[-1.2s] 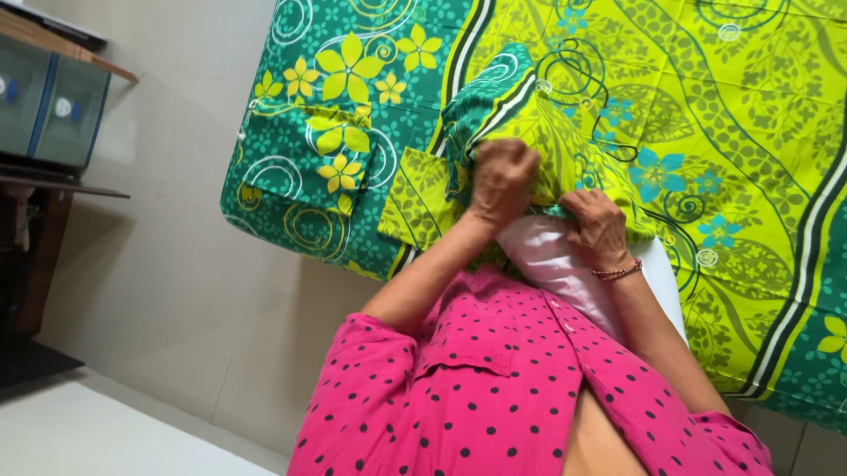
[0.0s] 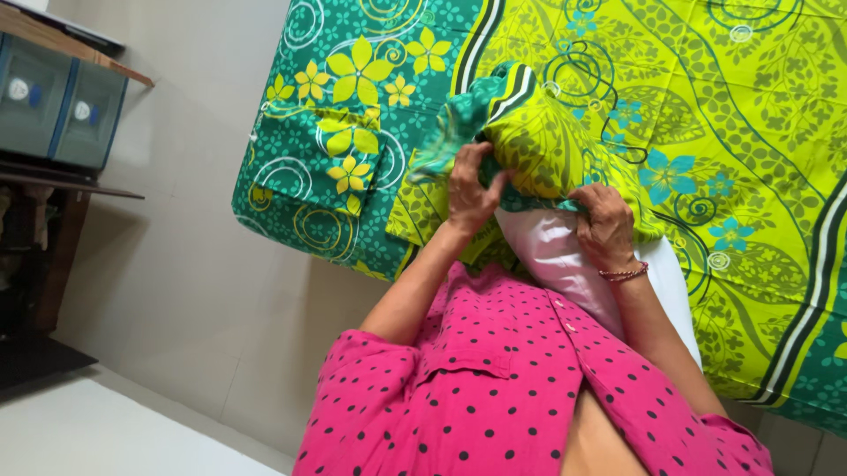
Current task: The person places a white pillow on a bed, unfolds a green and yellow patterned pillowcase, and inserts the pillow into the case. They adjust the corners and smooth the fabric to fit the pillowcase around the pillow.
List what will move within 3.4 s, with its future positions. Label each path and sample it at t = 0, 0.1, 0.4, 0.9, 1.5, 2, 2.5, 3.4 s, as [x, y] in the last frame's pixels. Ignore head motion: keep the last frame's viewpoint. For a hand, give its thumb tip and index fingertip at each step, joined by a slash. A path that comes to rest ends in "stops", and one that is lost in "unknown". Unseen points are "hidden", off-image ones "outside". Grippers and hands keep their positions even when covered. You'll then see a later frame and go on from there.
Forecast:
green and yellow patterned pillowcase: [545, 152] [548, 153] [549, 155] [536, 157] [534, 182] [517, 190] [510, 200] [493, 214]
white pillow: [596, 262] [597, 265] [598, 265] [608, 264] [609, 283] [600, 291] [592, 299] [576, 300]
left hand: [502, 163]/[487, 149] [498, 157]/[491, 152] [493, 154]/[489, 158] [531, 203]/[534, 196] [504, 183]/[502, 154] [495, 185]/[494, 172] [516, 195]/[504, 176] [509, 198]/[504, 186]
right hand: [583, 208]/[574, 197] [581, 209]/[572, 194] [554, 220]/[543, 172] [519, 207]/[506, 173] [516, 252]/[514, 242] [565, 256]/[560, 212] [577, 277]/[567, 254] [582, 241]/[584, 238]

